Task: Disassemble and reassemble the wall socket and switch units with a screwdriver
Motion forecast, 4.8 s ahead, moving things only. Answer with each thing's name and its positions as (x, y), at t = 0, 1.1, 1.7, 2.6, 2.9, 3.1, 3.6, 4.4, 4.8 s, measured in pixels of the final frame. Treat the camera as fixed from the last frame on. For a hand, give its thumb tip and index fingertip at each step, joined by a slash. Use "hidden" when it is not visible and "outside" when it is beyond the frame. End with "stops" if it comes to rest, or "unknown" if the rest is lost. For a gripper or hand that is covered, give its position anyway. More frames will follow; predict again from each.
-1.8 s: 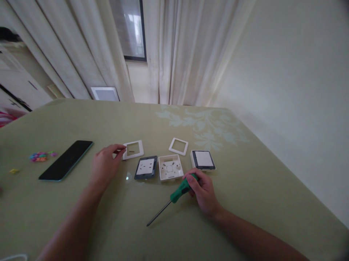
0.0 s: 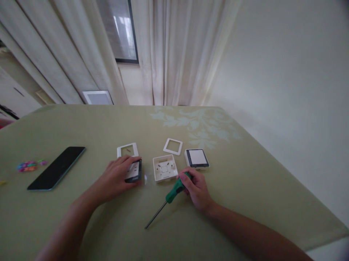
green-handled screwdriver: (169, 198) (170, 199) (170, 198) (199, 212) (230, 165) (219, 172) (213, 169) (185, 168) (187, 168)
dark socket module with white face: (133, 170) (104, 159) stops
empty white mounting box: (165, 168) (166, 168) (128, 174) (117, 172) stops
dark switch unit in white box: (197, 159) (197, 159) (197, 159) (198, 157) (185, 176) (179, 180) (176, 185) (159, 191) (160, 190)
white rocker cover: (201, 157) (201, 157) (201, 157) (203, 156) (190, 175) (184, 178) (180, 183) (163, 188) (164, 188)
white rocker cover: (194, 157) (194, 157) (194, 157) (196, 156) (182, 176) (175, 178) (171, 185) (155, 191) (156, 191)
left hand: (138, 178)/(140, 159) (156, 182)/(163, 175) (142, 166)/(130, 174) (189, 164)/(193, 150) (183, 185)/(185, 165) (164, 181)/(165, 166) (174, 197)/(177, 174) (164, 201)/(168, 176) (165, 202)/(168, 176)
right hand: (180, 173)/(178, 180) (180, 173)/(178, 180) (178, 172)/(176, 180) (203, 165)/(195, 179) (252, 137)/(236, 149) (229, 141)/(222, 150) (231, 140)/(225, 149) (197, 149)/(191, 157) (196, 153)/(191, 160)

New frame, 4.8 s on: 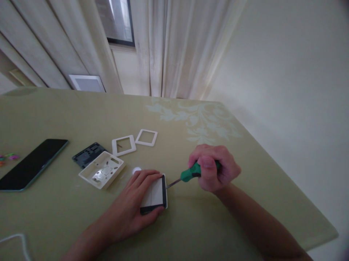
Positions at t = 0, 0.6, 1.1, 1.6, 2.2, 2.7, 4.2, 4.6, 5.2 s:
green-handled screwdriver: (187, 175) (184, 185) (201, 208) (205, 193) (208, 201) (208, 200) (205, 200) (198, 172) (188, 168)
dark switch unit in white box: (154, 194) (154, 191) (164, 203) (162, 204) (164, 203) (165, 204) (166, 202) (163, 205) (162, 202)
white rocker cover: (158, 191) (159, 190) (168, 201) (167, 202) (168, 200) (169, 201) (169, 198) (160, 191) (145, 185)
white rocker cover: (149, 196) (150, 196) (159, 207) (158, 208) (159, 207) (160, 207) (160, 206) (152, 199) (157, 202)
left hand: (159, 205)/(163, 177) (164, 199)/(165, 178) (173, 211)/(174, 189) (174, 212)/(173, 189) (174, 212)/(175, 189) (174, 210)/(175, 190) (175, 210)/(174, 188) (159, 206)/(164, 179) (128, 200)/(146, 184)
right hand: (199, 158)/(193, 166) (181, 186)/(195, 183) (216, 211)/(213, 208) (211, 201)/(202, 189) (214, 211)/(207, 198) (213, 201)/(212, 194) (209, 210)/(203, 201) (198, 178)/(194, 177) (187, 173)/(183, 174)

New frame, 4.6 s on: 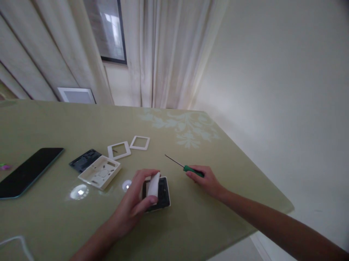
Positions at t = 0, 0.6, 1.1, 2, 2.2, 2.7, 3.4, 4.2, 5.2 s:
green-handled screwdriver: (186, 168) (177, 165) (176, 167) (182, 192) (181, 190) (183, 187) (175, 161) (175, 163) (177, 161)
white rocker cover: (154, 186) (143, 176) (143, 169) (152, 163) stops
white rocker cover: (148, 190) (152, 192) (152, 192) (152, 195) (152, 194) (152, 194) (149, 187) (147, 171) (145, 167)
left hand: (154, 193)/(157, 174) (129, 187)/(143, 176) (144, 171)/(148, 163) (165, 200)/(163, 178) (165, 200)/(164, 179) (165, 199)/(163, 179) (155, 187)/(158, 181) (153, 176)/(149, 166) (149, 172)/(151, 164)
right hand: (186, 172)/(183, 173) (177, 169)/(173, 172) (175, 170)/(173, 173) (186, 192)/(191, 188) (184, 192)/(190, 188) (186, 191)/(185, 184) (174, 165)/(172, 163) (175, 167)/(172, 166) (177, 165)/(173, 166)

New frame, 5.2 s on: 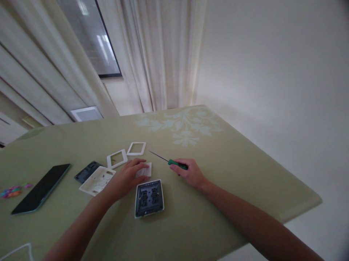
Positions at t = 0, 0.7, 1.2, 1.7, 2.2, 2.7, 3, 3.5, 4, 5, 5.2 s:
green-handled screwdriver: (171, 162) (172, 160) (176, 158) (145, 164) (145, 163) (146, 163) (142, 175) (146, 166) (146, 169) (146, 172) (150, 166)
dark switch unit in white box: (149, 199) (149, 199) (150, 198) (147, 191) stops
left hand: (146, 176)/(149, 168) (139, 154)/(143, 155) (156, 206)/(158, 182) (150, 203)/(149, 177) (151, 204)/(148, 176) (151, 200)/(148, 178) (149, 198)/(148, 177) (151, 200)/(147, 176) stops
right hand: (169, 166)/(169, 167) (171, 164)/(171, 166) (179, 153)/(183, 152) (146, 149)/(146, 150) (144, 158)/(143, 156) (135, 163)/(146, 164) (136, 177)/(135, 174) (143, 165)/(151, 163) (149, 169)/(143, 164) (147, 170)/(147, 168) (147, 160)/(156, 161)

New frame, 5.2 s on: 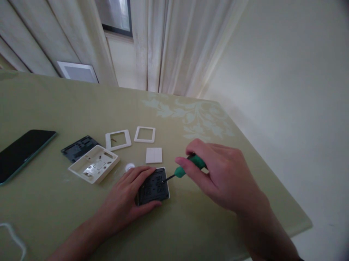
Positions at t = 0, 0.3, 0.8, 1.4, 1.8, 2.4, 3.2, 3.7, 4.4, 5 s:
green-handled screwdriver: (181, 171) (181, 168) (175, 183) (179, 171) (174, 187) (184, 183) (175, 169) (178, 174) (174, 166) (177, 166)
dark switch unit in white box: (153, 187) (154, 187) (154, 188) (154, 188) (154, 189) (157, 189) (168, 198) stops
left hand: (155, 197)/(156, 171) (156, 198)/(156, 170) (155, 198)/(157, 171) (156, 199)/(157, 171) (156, 200)/(157, 172) (159, 198)/(161, 172) (167, 182)/(170, 176) (175, 179)/(177, 181) (174, 180)/(167, 185) (173, 183)/(173, 186)
right hand: (178, 164)/(185, 165) (183, 160)/(191, 164) (181, 182)/(177, 177) (183, 168)/(182, 168) (180, 186)/(167, 179) (184, 171)/(181, 167) (184, 181)/(168, 164) (174, 166)/(177, 153) (175, 186)/(182, 170) (177, 177)/(175, 166)

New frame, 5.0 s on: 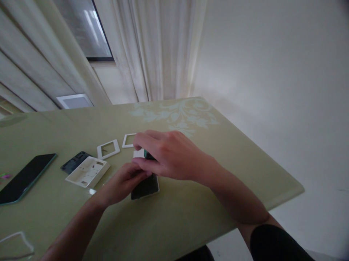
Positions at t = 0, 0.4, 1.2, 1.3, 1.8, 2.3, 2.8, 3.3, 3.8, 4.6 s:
green-handled screwdriver: (147, 156) (142, 156) (130, 155) (130, 156) (129, 158) (128, 165) (128, 169) (128, 171) (137, 160) (135, 160)
left hand: (152, 173)/(154, 176) (152, 172)/(146, 181) (147, 196)/(150, 170) (148, 197)/(149, 170) (149, 197)/(150, 169) (151, 199)/(151, 169) stops
right hand: (135, 160)/(137, 153) (129, 169)/(135, 154) (123, 165)/(119, 147) (125, 166)/(120, 148) (133, 164)/(120, 146) (120, 174)/(133, 169) (130, 168)/(136, 173) (133, 175)/(127, 173) (137, 160)/(142, 156) (135, 162)/(137, 154)

